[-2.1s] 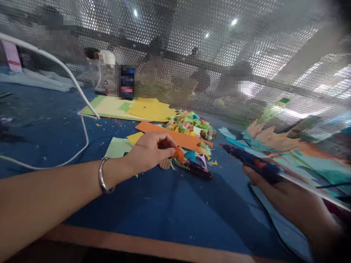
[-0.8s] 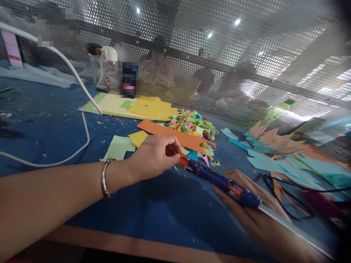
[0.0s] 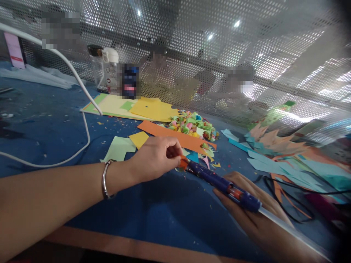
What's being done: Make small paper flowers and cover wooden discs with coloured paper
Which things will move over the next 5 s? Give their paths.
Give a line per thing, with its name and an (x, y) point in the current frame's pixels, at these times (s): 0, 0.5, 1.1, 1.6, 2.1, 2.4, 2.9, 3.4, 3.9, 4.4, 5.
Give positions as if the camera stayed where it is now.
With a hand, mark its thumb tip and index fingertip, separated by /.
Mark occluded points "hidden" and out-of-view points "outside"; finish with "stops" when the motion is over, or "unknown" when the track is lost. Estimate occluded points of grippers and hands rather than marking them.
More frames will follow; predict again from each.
dark blue hot glue gun: (224, 185) (225, 186) (226, 186) (236, 185) (245, 170) (241, 175) (267, 183) stops
small folded orange paper piece: (183, 163) (183, 164) (184, 164) (187, 163) (188, 158) (187, 155) (191, 148) (185, 152) (178, 170) (174, 176) (174, 176)
dark-handled thread snips: (200, 172) (200, 172) (200, 172) (200, 172) (200, 172) (200, 172) (200, 172) (200, 172) (197, 169) (195, 167) (201, 164)
small yellow paper square: (139, 140) (139, 140) (139, 140) (139, 140) (139, 140) (139, 140) (139, 140) (139, 140) (139, 140) (145, 141) (163, 140)
left hand: (180, 159)/(180, 159) (180, 160)/(181, 160) (180, 161)/(181, 161) (185, 160)/(184, 159) (184, 157)/(181, 155) (182, 152)/(180, 151) (188, 149)/(182, 151) (191, 160)/(181, 160) (150, 134)/(147, 135) (150, 143)/(139, 137) (169, 145)/(160, 131)
right hand: (219, 192)/(219, 193) (221, 193)/(220, 194) (223, 192)/(221, 194) (227, 191)/(226, 190) (247, 175)/(246, 170) (248, 180)/(244, 170) (194, 153)/(193, 159) (189, 156)/(186, 164) (182, 171)/(184, 181) (188, 166)/(191, 172) (196, 164)/(198, 169)

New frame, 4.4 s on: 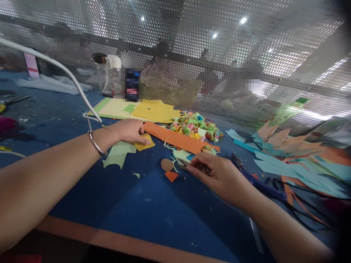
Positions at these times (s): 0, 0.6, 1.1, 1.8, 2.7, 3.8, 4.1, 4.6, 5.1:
dark-handled thread snips: (193, 167) (199, 165) (202, 160) (198, 154) (199, 156) (197, 158) stops
small yellow paper square: (144, 142) (159, 141) (173, 151) (171, 147) (172, 148) (174, 154) (174, 154) (174, 157) (174, 159)
left hand: (150, 144)/(140, 139) (168, 146)/(159, 132) (185, 157)/(174, 139) (183, 146)/(179, 144) (184, 149)/(180, 148) (187, 154)/(184, 151) (188, 155)/(185, 152) (189, 152)/(186, 151) (189, 155)/(187, 154)
right hand: (188, 167)/(191, 173) (196, 165)/(198, 170) (198, 152)/(193, 150) (196, 158)/(189, 153) (196, 160)/(188, 156) (195, 161)/(188, 159) stops

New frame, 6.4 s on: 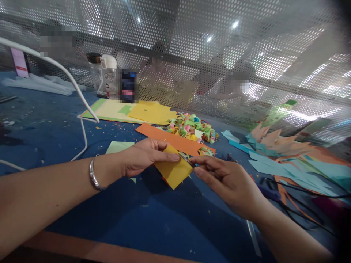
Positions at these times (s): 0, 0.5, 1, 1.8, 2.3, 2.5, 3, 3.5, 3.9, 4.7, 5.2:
dark-handled thread snips: (196, 165) (196, 166) (196, 166) (196, 165) (196, 167) (196, 167) (195, 167) (195, 168) (195, 168) (194, 170) (191, 175)
small yellow paper square: (174, 167) (174, 169) (174, 171) (176, 173) (177, 176) (177, 176) (177, 178) (178, 180) (177, 181) (173, 182) (138, 159)
left hand: (184, 159)/(182, 158) (185, 162)/(183, 162) (184, 159)/(181, 161) (184, 160)/(183, 162) (185, 163)/(184, 165) (186, 164)/(184, 165) (187, 165)/(183, 167) (187, 168)/(183, 169) (188, 170)/(184, 171) (187, 170)/(181, 173) (150, 137)/(154, 136)
right hand: (194, 169)/(186, 165) (193, 169)/(186, 166) (193, 168)/(185, 165) (195, 169)/(185, 166) (193, 169)/(184, 166) (193, 169)/(184, 166) (193, 169)/(184, 168) (193, 170)/(183, 169) (191, 171)/(183, 168) (191, 171)/(184, 168) (186, 179)/(180, 170)

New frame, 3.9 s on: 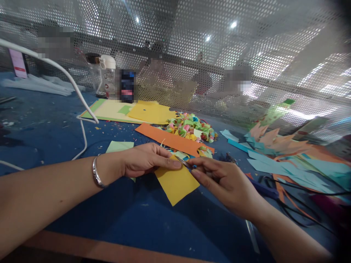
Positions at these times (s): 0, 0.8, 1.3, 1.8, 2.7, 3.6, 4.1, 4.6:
dark-handled thread snips: (194, 167) (193, 169) (191, 174) (189, 175) (189, 178) (189, 182) (196, 188) (196, 188)
small yellow paper square: (176, 180) (172, 181) (135, 158) stops
thin yellow paper strip: hidden (162, 138) (162, 138) (162, 141) (162, 141) (180, 152) (178, 158) (179, 164)
left hand: (187, 169)/(183, 170) (186, 169)/(180, 172) (150, 137)/(153, 135) (156, 139)/(157, 139) (156, 141)/(159, 141) (185, 140)/(179, 139) (183, 145)/(175, 143) (190, 153)/(180, 151)
right hand: (191, 170)/(183, 168) (190, 170)/(184, 167) (185, 178)/(179, 169) (185, 178)/(181, 174) (188, 184)/(187, 184) (186, 188)/(187, 185) (190, 177)/(186, 166) (189, 171)/(184, 171)

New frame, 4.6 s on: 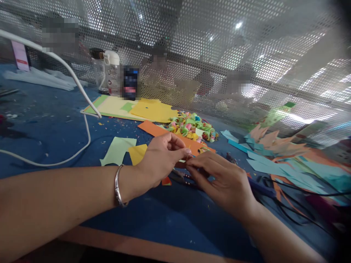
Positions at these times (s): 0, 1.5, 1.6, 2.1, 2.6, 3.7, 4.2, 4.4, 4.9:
thin yellow paper strip: (185, 159) (196, 157) (196, 159) (198, 160) (197, 164) (195, 166) (196, 163) (196, 163) (194, 165)
left hand: (192, 150)/(183, 147) (197, 167)/(191, 150) (197, 166)/(190, 149) (195, 161)/(190, 151) (194, 160)/(188, 146) (194, 165)/(195, 147) (192, 163)/(193, 150) (192, 162)/(190, 152) (192, 167)/(192, 154)
right hand: (191, 167)/(187, 167) (193, 160)/(193, 160) (193, 159)/(194, 159) (196, 158)/(195, 160) (195, 159)/(193, 160) (191, 162)/(191, 162) stops

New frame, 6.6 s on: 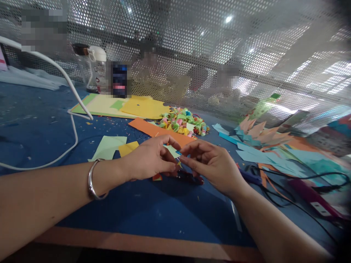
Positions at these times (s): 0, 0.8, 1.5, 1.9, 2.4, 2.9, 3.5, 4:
thin yellow paper strip: (179, 164) (178, 155) (170, 138) (166, 135) (167, 140) (171, 143) (172, 145) (175, 148)
thin blue quilling tool: hidden hidden hidden (192, 149) (190, 137) (181, 142) (180, 147) (190, 134)
left hand: (183, 170)/(179, 152) (179, 152)/(174, 141) (173, 141)/(168, 136) (169, 138)/(163, 134) (169, 140)/(164, 137) (177, 144)/(170, 141) (177, 146)/(170, 142) (179, 152)/(173, 142)
right hand: (180, 160)/(182, 155) (192, 145)/(193, 143) (193, 160)/(194, 164) (199, 149)/(198, 151) (212, 137)/(210, 138) (201, 142)/(199, 145) (195, 152)/(192, 153) (188, 147)/(191, 154)

